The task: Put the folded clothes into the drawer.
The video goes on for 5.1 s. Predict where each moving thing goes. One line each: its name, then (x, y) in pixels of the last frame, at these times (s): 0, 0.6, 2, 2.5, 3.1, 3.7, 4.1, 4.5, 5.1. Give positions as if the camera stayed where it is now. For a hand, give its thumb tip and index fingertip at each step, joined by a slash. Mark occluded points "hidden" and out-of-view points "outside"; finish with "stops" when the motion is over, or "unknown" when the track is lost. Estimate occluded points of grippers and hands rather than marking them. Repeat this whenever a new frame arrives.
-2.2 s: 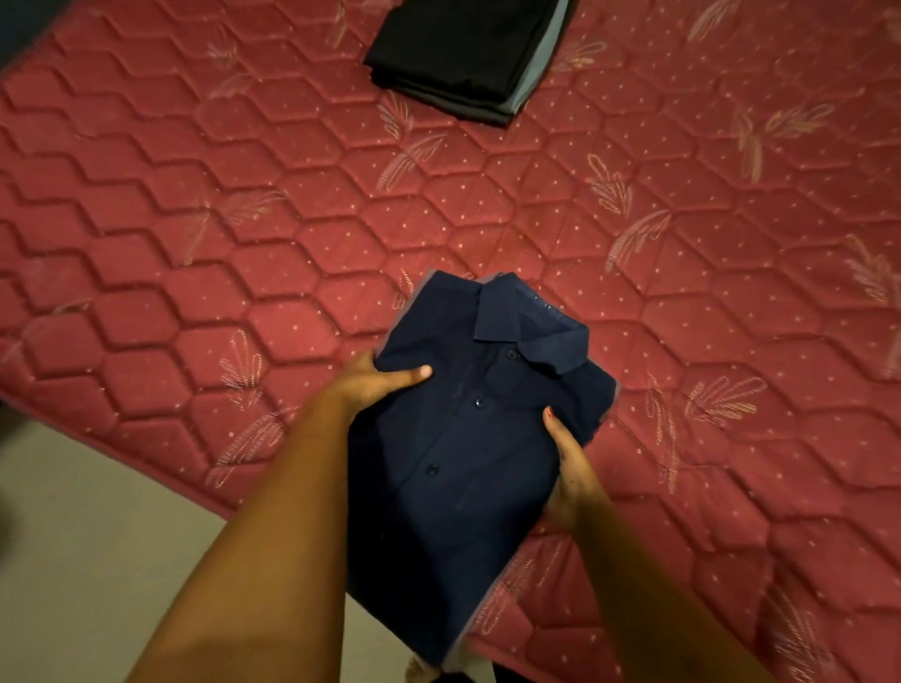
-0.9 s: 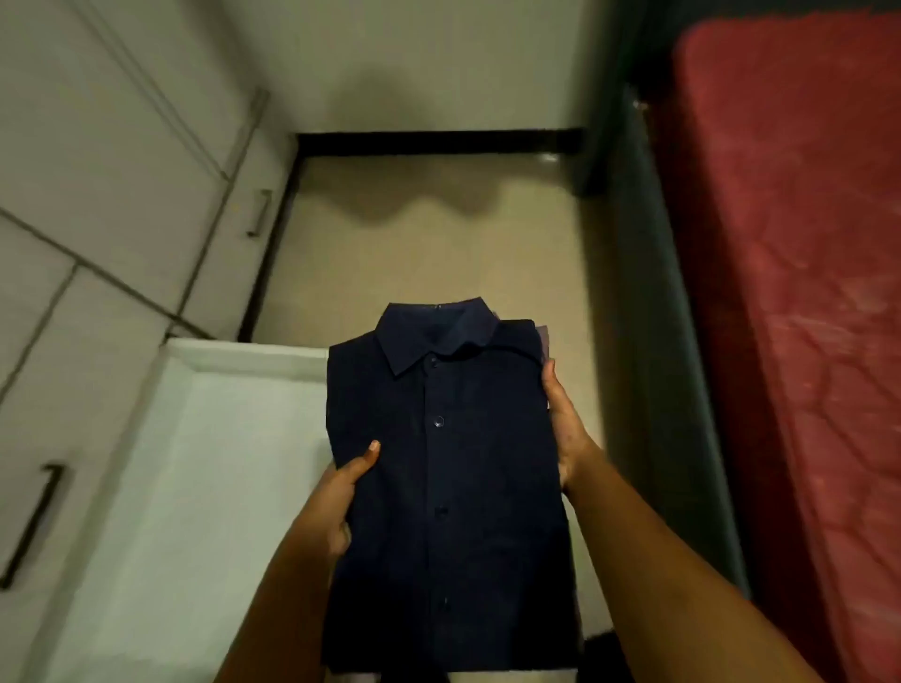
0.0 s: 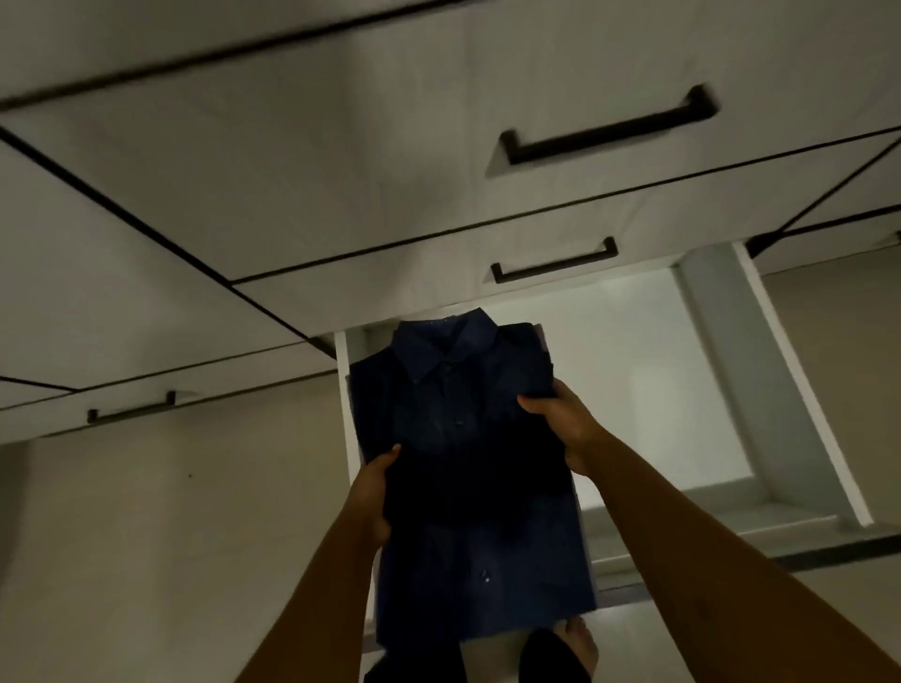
stack of folded shirts with navy shirt on top: (472, 482) (455, 431) hidden hidden hidden hidden hidden hidden hidden
left hand: (404, 447)/(414, 451) (393, 441)/(392, 435) outside unknown
right hand: (516, 402)/(519, 382) (498, 382)/(497, 361) outside unknown

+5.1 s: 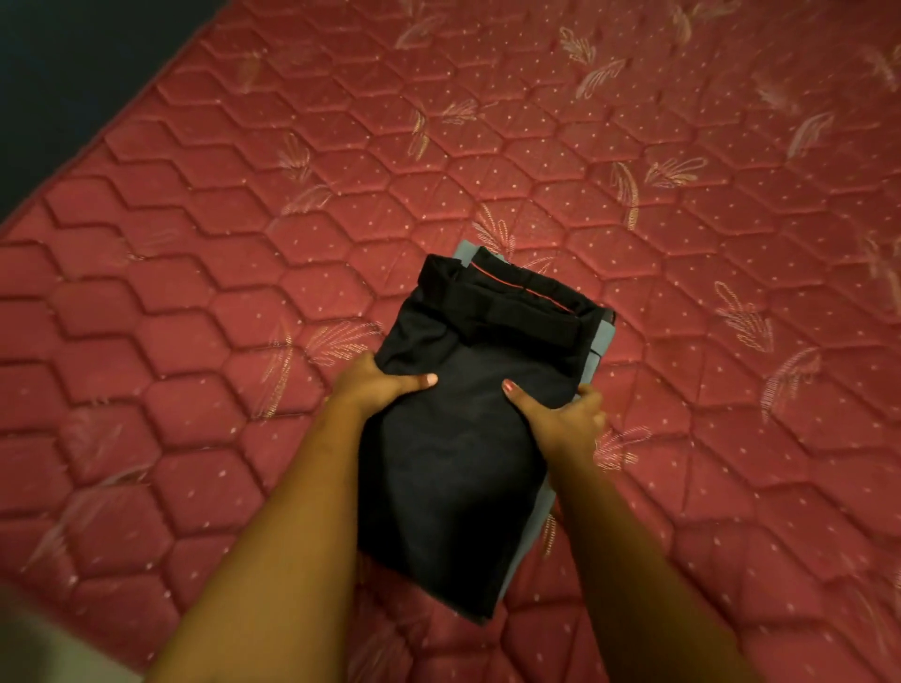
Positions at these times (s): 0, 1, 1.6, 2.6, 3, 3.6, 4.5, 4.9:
stack of folded black and grey trousers: (472, 423) outside hidden outside hidden hidden hidden hidden
left hand: (443, 381)/(412, 370) outside unknown
right hand: (512, 382)/(579, 391) outside unknown

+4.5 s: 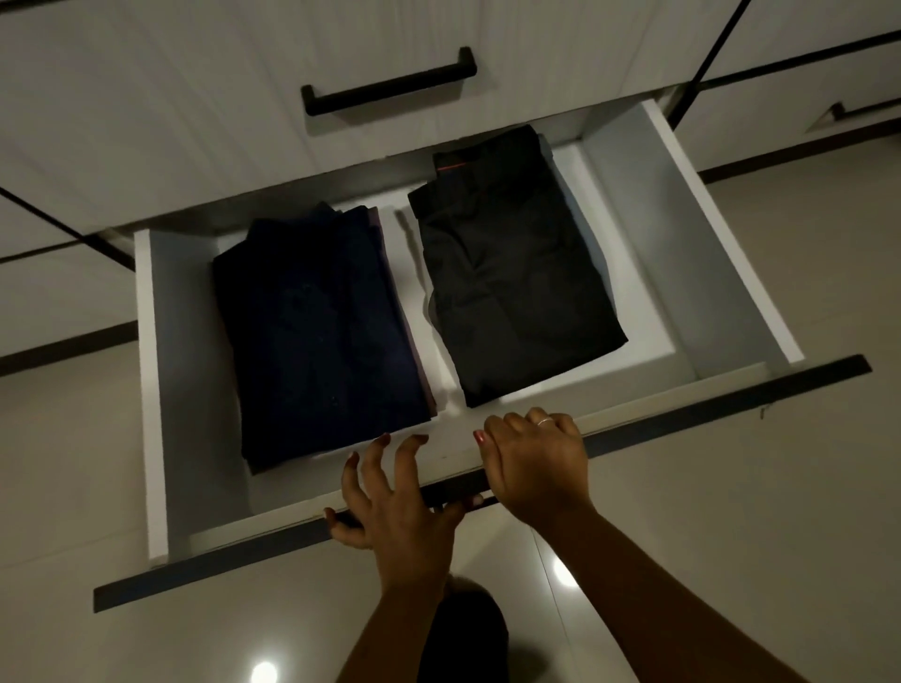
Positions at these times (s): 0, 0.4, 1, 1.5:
white wardrobe drawer with black handle: (450, 345) (433, 287) (434, 292) (413, 224)
left hand: (471, 501)/(420, 440) (425, 388)/(393, 355) (300, 330)/(353, 370) (272, 191)/(320, 213)
right hand: (483, 427)/(497, 438) (446, 316)/(459, 325) (468, 346)/(503, 322) (457, 224)/(464, 220)

